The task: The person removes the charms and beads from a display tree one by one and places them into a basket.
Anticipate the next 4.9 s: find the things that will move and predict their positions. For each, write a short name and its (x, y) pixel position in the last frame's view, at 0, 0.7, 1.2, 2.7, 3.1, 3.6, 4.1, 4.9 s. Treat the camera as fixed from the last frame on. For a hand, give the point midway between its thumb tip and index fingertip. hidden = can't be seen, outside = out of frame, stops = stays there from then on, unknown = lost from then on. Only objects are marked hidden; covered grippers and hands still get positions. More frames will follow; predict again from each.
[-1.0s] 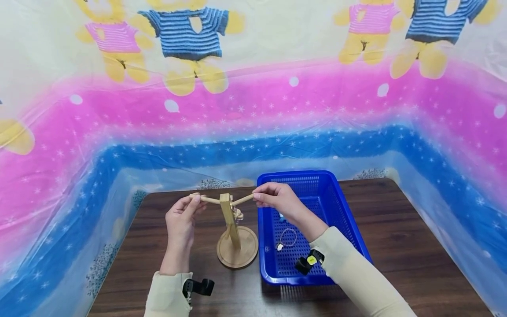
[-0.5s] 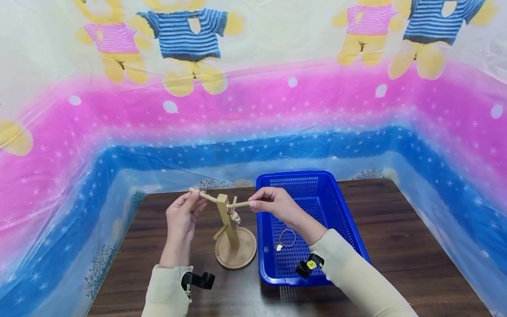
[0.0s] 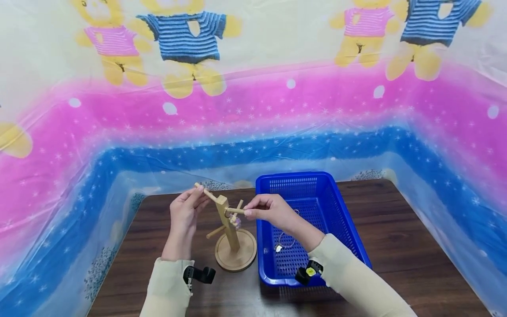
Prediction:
cream and pink doll keychain: (235, 220) hidden hidden hidden hidden (230, 226) stops
left hand: (202, 186) (213, 180) (222, 179) (206, 215) stops
right hand: (242, 210) (228, 222) (221, 225) (221, 225) (221, 225) (230, 213) stops

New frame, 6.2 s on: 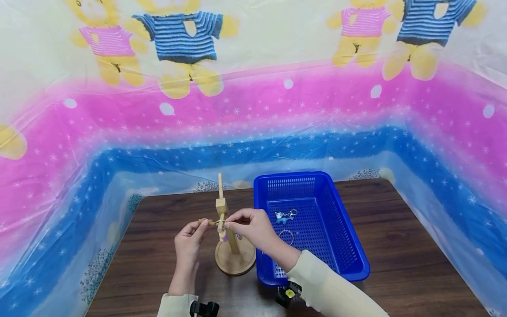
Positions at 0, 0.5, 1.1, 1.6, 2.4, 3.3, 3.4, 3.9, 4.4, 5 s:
cream and pink doll keychain: (223, 234) (222, 238) (221, 241) (224, 240) (253, 225) (279, 228) (280, 228) (290, 227) (296, 234) (297, 234)
right hand: (222, 221) (221, 224) (221, 227) (222, 225) (251, 212) (274, 215) (276, 215) (284, 216) (291, 223) (291, 223)

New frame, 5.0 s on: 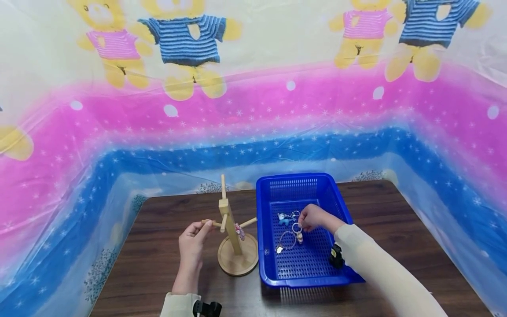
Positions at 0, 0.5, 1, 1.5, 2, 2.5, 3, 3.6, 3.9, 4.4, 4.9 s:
right hand: (293, 223) (294, 218) (297, 218) (296, 220) (298, 220) (298, 220) (297, 220) (291, 204) (282, 203) (260, 212) (251, 214)

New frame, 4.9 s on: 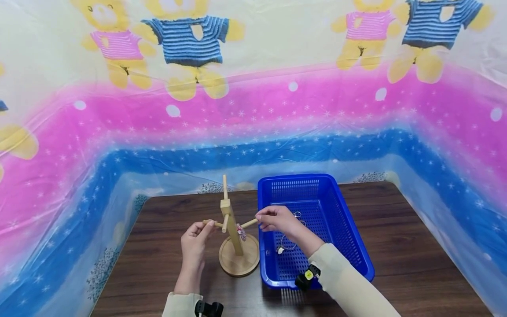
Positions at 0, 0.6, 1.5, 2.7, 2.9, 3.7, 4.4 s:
pink beaded bracelet: (242, 232) (241, 234) (235, 239) (229, 239) stops
left hand: (209, 221) (210, 218) (217, 207) (229, 206) (227, 205) (195, 204) (198, 202)
right hand: (252, 215) (251, 220) (242, 239) (227, 246) stops

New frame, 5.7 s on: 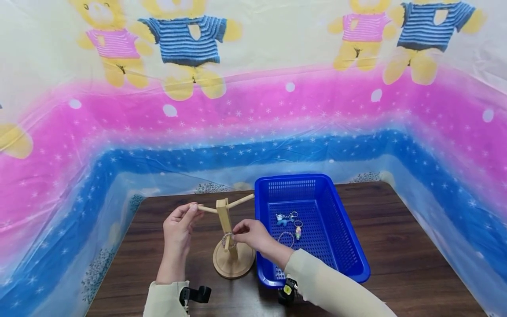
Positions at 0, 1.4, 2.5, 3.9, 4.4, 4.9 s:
pink beaded bracelet: (228, 241) (229, 247) (227, 255) (244, 262) (263, 243) (275, 243)
right hand: (229, 233) (227, 238) (226, 244) (240, 251) (259, 231) (270, 231)

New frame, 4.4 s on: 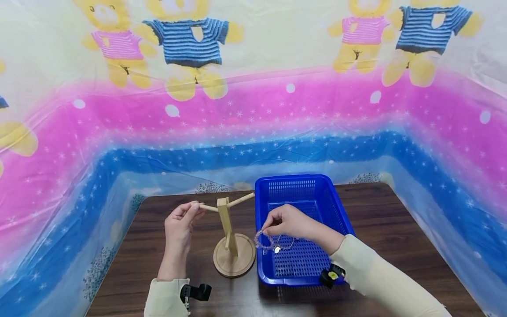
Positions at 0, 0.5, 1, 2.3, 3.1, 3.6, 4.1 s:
pink beaded bracelet: (264, 241) (275, 242) (285, 245) (293, 254) stops
right hand: (259, 230) (270, 230) (281, 233) (289, 240) stops

